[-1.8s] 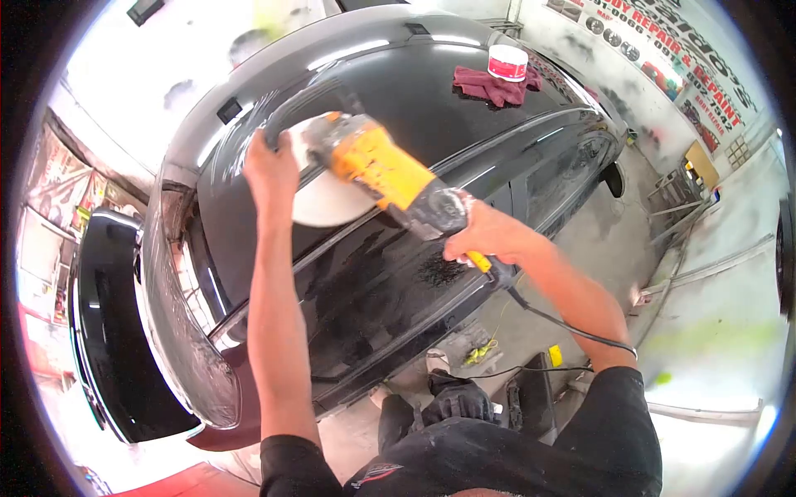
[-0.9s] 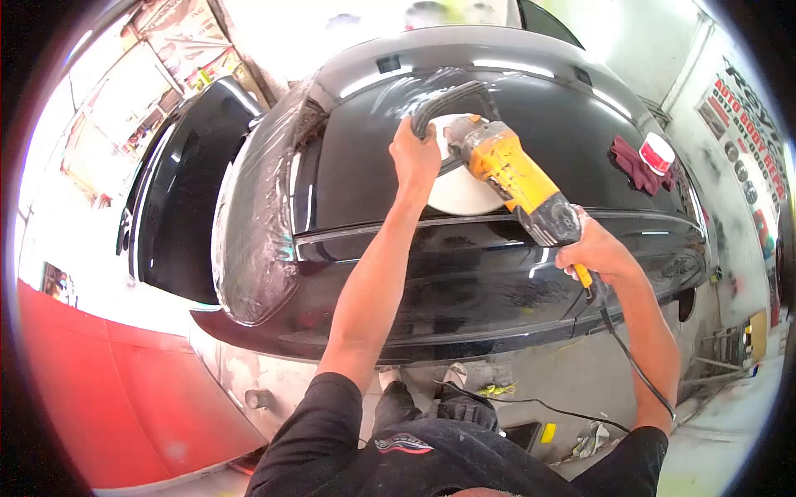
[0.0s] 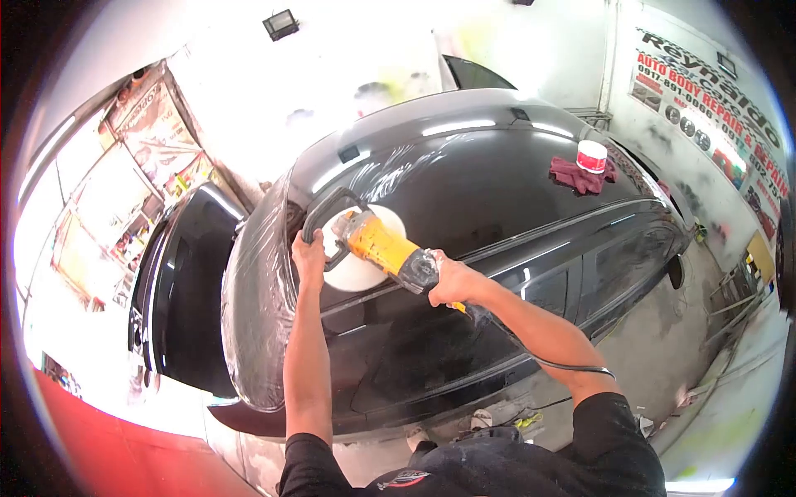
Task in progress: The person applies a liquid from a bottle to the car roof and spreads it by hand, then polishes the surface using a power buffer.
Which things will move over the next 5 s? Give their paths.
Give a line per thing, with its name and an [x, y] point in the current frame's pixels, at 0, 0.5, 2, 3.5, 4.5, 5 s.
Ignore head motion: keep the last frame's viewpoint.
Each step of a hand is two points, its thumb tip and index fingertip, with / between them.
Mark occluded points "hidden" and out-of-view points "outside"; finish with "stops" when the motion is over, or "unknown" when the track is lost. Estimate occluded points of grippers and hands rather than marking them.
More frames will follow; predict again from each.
yellow power buffer with white pad: [376, 242] [384, 245] [354, 255] [345, 241] [452, 137] [414, 123]
left hand: [320, 231]/[318, 233] [373, 440]/[372, 419] [382, 429]/[382, 428] [302, 227]/[300, 218] [427, 121]/[421, 116] [388, 118]/[382, 120]
right hand: [435, 298]/[432, 255] [446, 297]/[444, 258] [403, 292]/[399, 275] [389, 289]/[396, 246] [477, 170]/[489, 147] [450, 136]/[456, 117]

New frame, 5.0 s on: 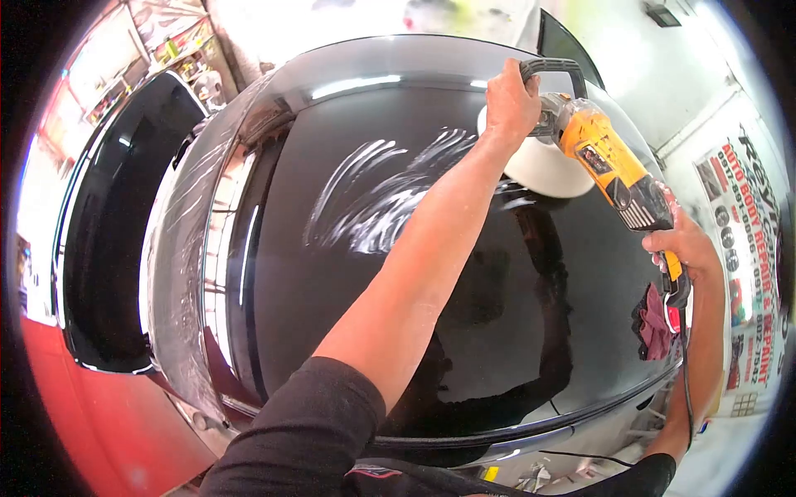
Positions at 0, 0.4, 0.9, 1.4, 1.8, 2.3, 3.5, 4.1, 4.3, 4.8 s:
yellow power buffer with white pad: [592, 139] [575, 132] [476, 90] [476, 102] [613, 173] [679, 242] [359, 105] [564, 120] [631, 160] [691, 248]
left hand: [536, 82]/[521, 74] [489, 68]/[468, 65] [349, 46]/[332, 50] [347, 47]/[321, 52] [548, 90]/[526, 82] [661, 174]/[649, 166] [242, 70]/[235, 77] [476, 44]/[448, 48] [576, 82]/[551, 79] [677, 194]/[666, 187]
right hand: [650, 245]/[657, 190] [655, 247]/[648, 170] [599, 192]/[574, 118] [586, 200]/[563, 133] [665, 267]/[659, 204] [695, 314]/[702, 269] [466, 126]/[449, 84] [637, 194]/[618, 140] [676, 235]/[670, 183] [707, 314]/[715, 275]

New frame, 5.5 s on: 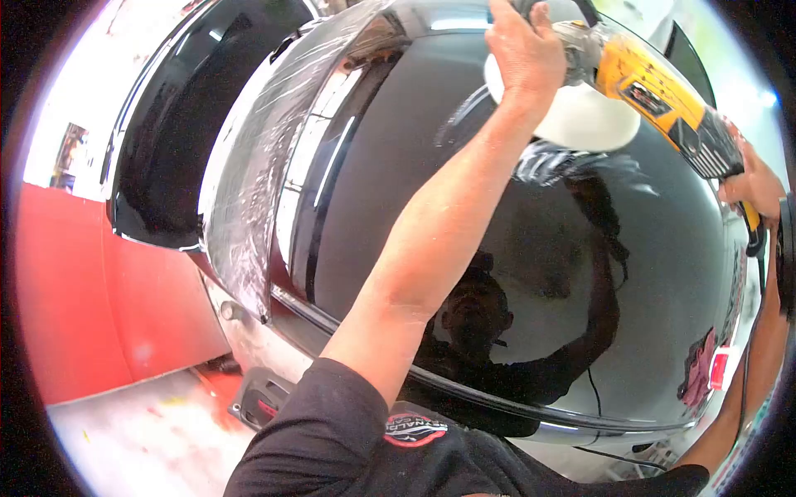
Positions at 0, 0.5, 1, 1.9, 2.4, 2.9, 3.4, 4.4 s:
yellow power buffer with white pad: [639, 82] [425, 27] [300, 147] [434, 187] [297, 291] [253, 325] [438, 348] [290, 113]
left hand: [538, 11]/[519, 16] [308, 20]/[308, 33] [209, 168]/[216, 179] [268, 200]/[257, 194] [219, 313]/[209, 310] [203, 338]/[203, 330] [274, 332]/[266, 299] [226, 134]/[221, 141]
right hand: [721, 190]/[716, 144] [565, 60]/[535, 6] [442, 180]/[409, 79] [665, 297]/[623, 143] [562, 370]/[485, 201] [479, 413]/[373, 259] [634, 448]/[644, 284] [461, 161]/[405, 50]

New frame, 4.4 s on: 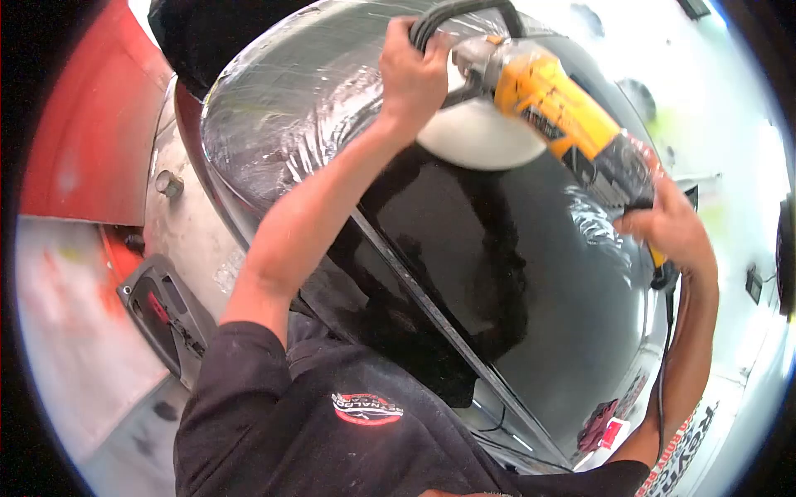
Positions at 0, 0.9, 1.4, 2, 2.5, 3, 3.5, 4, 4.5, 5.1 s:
yellow power buffer with white pad: [542, 97] [513, 202] [618, 306] [488, 134] [628, 326] [627, 253] [630, 236] [655, 366] [667, 227] [631, 122]
left hand: [443, 33]/[423, 28] [375, 149]/[350, 133] [594, 240]/[588, 211] [373, 81]/[350, 76] [622, 265]/[622, 238] [607, 174]/[595, 149] [612, 155]/[600, 137] [672, 313]/[673, 299] [655, 163]/[649, 150] [603, 54]/[594, 44]
right hand: [622, 230]/[624, 145] [586, 332]/[597, 239] [614, 407]/[647, 344] [581, 274]/[584, 181] [614, 420]/[644, 363] [632, 365]/[661, 308] [638, 342]/[661, 290] [628, 440]/[653, 420] [671, 320]/[693, 288] [658, 192]/[662, 174]

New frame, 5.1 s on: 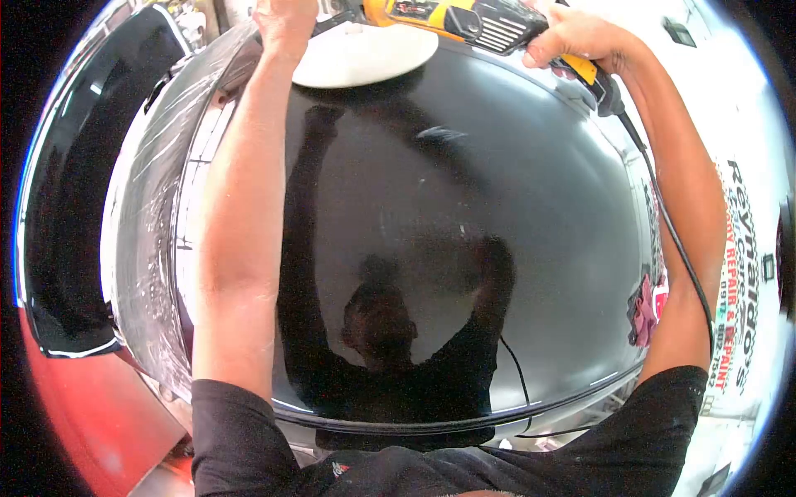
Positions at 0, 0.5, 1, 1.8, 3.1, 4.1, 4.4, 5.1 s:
yellow power buffer with white pad: [414, 10] [633, 128] [664, 188] [321, 28] [656, 186] [554, 147] [645, 202] [330, 101]
left hand: outside [589, 55]/[577, 46] [653, 134]/[645, 123] [208, 30]/[200, 40] [635, 109]/[626, 92] [484, 24]/[462, 9] [643, 116]/[633, 101] [226, 43]/[217, 45]
right hand: [533, 66]/[519, 33] [667, 208]/[669, 163] [683, 266]/[694, 227] [473, 64]/[439, 6] [658, 295]/[661, 241] [570, 292]/[587, 209] [631, 298]/[645, 255] [429, 254]/[431, 160]

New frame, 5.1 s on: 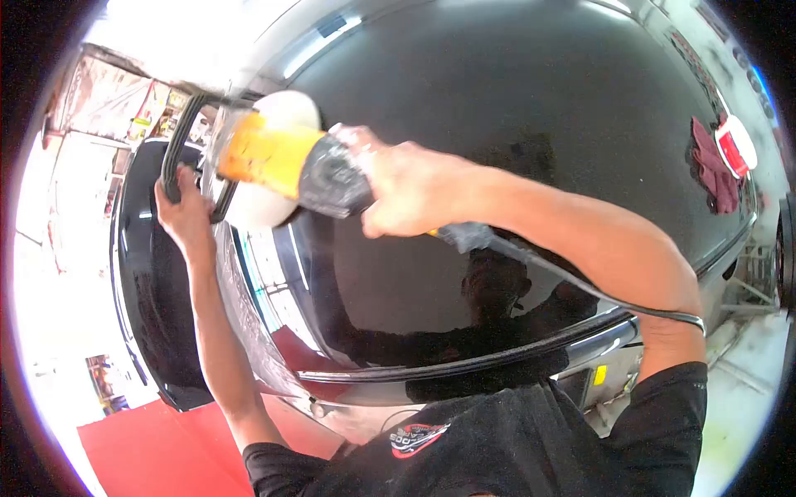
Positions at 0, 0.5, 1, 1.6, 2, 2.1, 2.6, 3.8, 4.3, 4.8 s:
yellow power buffer with white pad: [264, 154] [268, 110] [537, 4] [287, 71] [216, 136] [229, 102] outside [364, 14] [628, 63] [318, 74]
left hand: [187, 165]/[186, 167] [193, 115]/[191, 122] outside [222, 87]/[214, 90] [171, 156]/[170, 160] [181, 125]/[178, 128] outside [278, 15]/[279, 24] [555, 5]/[525, 11] [246, 100]/[241, 106]
right hand: [384, 219]/[364, 137] [371, 170]/[358, 100] [612, 103]/[613, 48] [379, 127]/[353, 71] [286, 156]/[273, 96] [296, 123]/[289, 93] [586, 13]/outside [490, 14]/outside [724, 157]/[715, 103] [457, 49]/outside

